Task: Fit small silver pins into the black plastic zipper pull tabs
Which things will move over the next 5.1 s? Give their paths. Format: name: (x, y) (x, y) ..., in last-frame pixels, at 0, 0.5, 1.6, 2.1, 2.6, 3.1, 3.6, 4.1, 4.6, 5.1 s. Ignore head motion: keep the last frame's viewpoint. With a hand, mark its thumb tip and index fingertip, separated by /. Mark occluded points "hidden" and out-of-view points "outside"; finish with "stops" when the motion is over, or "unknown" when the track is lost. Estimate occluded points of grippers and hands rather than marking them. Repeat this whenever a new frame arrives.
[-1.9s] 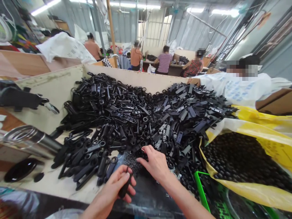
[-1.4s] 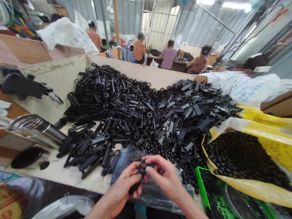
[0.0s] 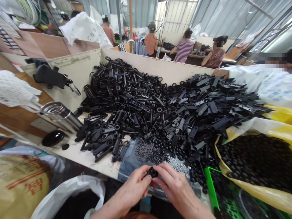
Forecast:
black plastic pull tab with ring end: (151, 173) (156, 187) (144, 176) (137, 169) (133, 163) (142, 161) (138, 164) (138, 167) (141, 167) (143, 173)
thin silver pin: hidden hidden hidden (167, 167) (158, 163) hidden hidden hidden hidden hidden
left hand: (156, 176)/(158, 174) (159, 182)/(159, 183) (150, 177)/(147, 171) (143, 170)/(141, 167) (137, 163)/(136, 167) (139, 163)/(142, 162) (148, 162)/(144, 168) (149, 167)/(145, 170) (151, 169)/(148, 172) (152, 168)/(148, 172)
right hand: (158, 176)/(151, 170) (153, 197)/(155, 185) (148, 172)/(142, 165) (163, 170)/(160, 172) (158, 163)/(157, 167) (157, 164)/(154, 167) (153, 164)/(151, 169) (151, 168)/(149, 173) (151, 168)/(151, 172) (156, 171)/(152, 169)

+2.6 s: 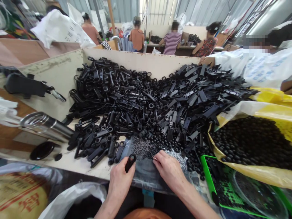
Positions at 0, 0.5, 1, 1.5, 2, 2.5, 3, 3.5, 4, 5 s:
black plastic pull tab with ring end: (130, 162) (139, 159) (133, 163) (134, 166) (137, 166) (140, 172) (144, 172) (146, 168) (146, 166) (141, 165)
left hand: (133, 162)/(133, 166) (137, 162)/(139, 161) (143, 160)/(141, 166) (145, 165)/(142, 168) (146, 167)/(144, 169) (148, 165)/(145, 170) (149, 174)/(151, 166) (149, 176)/(148, 163) (148, 172)/(150, 175) (148, 162)/(148, 169)
right hand: (155, 159)/(154, 163) (153, 160)/(151, 164) (148, 161)/(147, 166) (147, 166)/(146, 171) (147, 165)/(147, 169) (152, 168)/(148, 167) (155, 168)/(153, 168) (152, 166)/(150, 169) (153, 167)/(150, 171) (163, 171)/(152, 161)

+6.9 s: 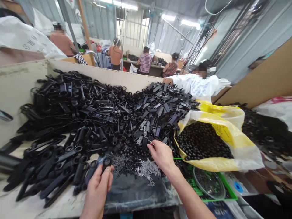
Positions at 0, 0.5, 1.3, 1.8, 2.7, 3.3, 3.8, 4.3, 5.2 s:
black plastic pull tab with ring end: (105, 166) (114, 174) (114, 174) (112, 177) hidden hidden hidden hidden hidden
flat black plastic clip piece: (145, 145) (139, 165) (119, 181) (112, 187) hidden hidden hidden hidden hidden
black plastic pull tab with ring end: hidden hidden hidden hidden hidden (114, 155) (111, 179) (115, 187) (120, 191)
thin silver pin: (150, 142) hidden hidden hidden (124, 136) (142, 131) hidden hidden hidden
left hand: (111, 166)/(112, 166) (118, 172)/(120, 163) (115, 178)/(117, 170) (116, 173)/(118, 177) (74, 165)/(59, 151) (118, 156)/(119, 150) (116, 167)/(120, 161) (118, 191)/(124, 180) (122, 192)/(127, 183)
right hand: (148, 147)/(149, 151) (135, 161)/(139, 166) (119, 181)/(117, 182) (121, 177)/(121, 173) (127, 139)/(126, 142) (137, 132)/(134, 132) (137, 148)/(131, 145) (122, 179)/(119, 185) (128, 186)/(126, 190)

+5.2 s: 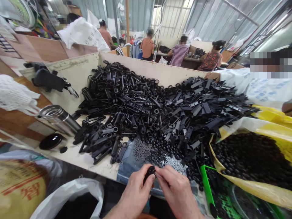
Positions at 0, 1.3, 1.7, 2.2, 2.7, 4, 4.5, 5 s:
black plastic pull tab with ring end: (149, 173) (134, 174) (134, 172) (133, 169) (142, 163) (138, 160) (135, 160) (131, 159)
thin silver pin: hidden hidden (149, 158) (142, 162) (159, 163) hidden hidden hidden
left hand: (152, 175)/(154, 169) (139, 176)/(137, 177) (140, 174)/(138, 170) (140, 172)/(137, 172) (142, 164)/(143, 168) (143, 161)/(141, 165) (141, 158)/(141, 163) (140, 158)/(137, 163)
right hand: (160, 172)/(155, 175) (141, 172)/(134, 169) (150, 159)/(148, 161) (147, 162)/(145, 166) (159, 163)/(157, 166) (148, 160)/(147, 165) (143, 156)/(142, 161) (143, 155)/(142, 159)

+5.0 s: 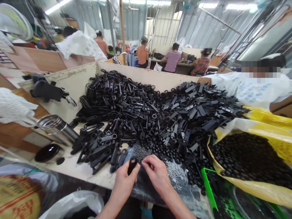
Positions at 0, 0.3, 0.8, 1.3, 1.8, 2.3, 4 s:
black plastic pull tab with ring end: (132, 166) (133, 166) (140, 168) (142, 173) (145, 169) (149, 180) (142, 173)
thin silver pin: hidden (155, 159) (162, 162) (164, 163) hidden hidden hidden
left hand: (141, 164)/(138, 170) (143, 162)/(141, 168) (150, 166)/(147, 173) (153, 166)/(148, 174) (154, 167)/(147, 175) (157, 175)/(152, 178) (148, 173)/(146, 177)
right hand: (144, 161)/(142, 165) (145, 163)/(145, 168) (151, 167)/(149, 171) (154, 167)/(152, 172) (156, 171)/(153, 172) (159, 174)/(157, 176) (158, 179)/(148, 172)

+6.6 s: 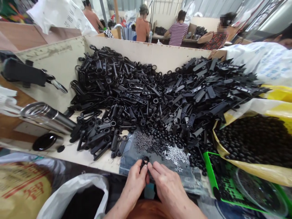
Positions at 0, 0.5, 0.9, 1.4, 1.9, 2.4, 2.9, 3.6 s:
black plastic pull tab with ring end: (144, 164) (143, 165) (146, 157) (149, 146) (145, 146) (144, 147) (142, 148) (150, 160)
flat black plastic clip piece: hidden hidden hidden hidden (168, 121) (148, 156) (144, 154) (152, 165)
right hand: (156, 175)/(147, 167) (154, 175)/(148, 173) (150, 190)/(149, 186) (178, 138)/(171, 132) (174, 126)/(167, 125) (150, 151)/(148, 153) (148, 152)/(146, 154) (151, 158)/(152, 158)

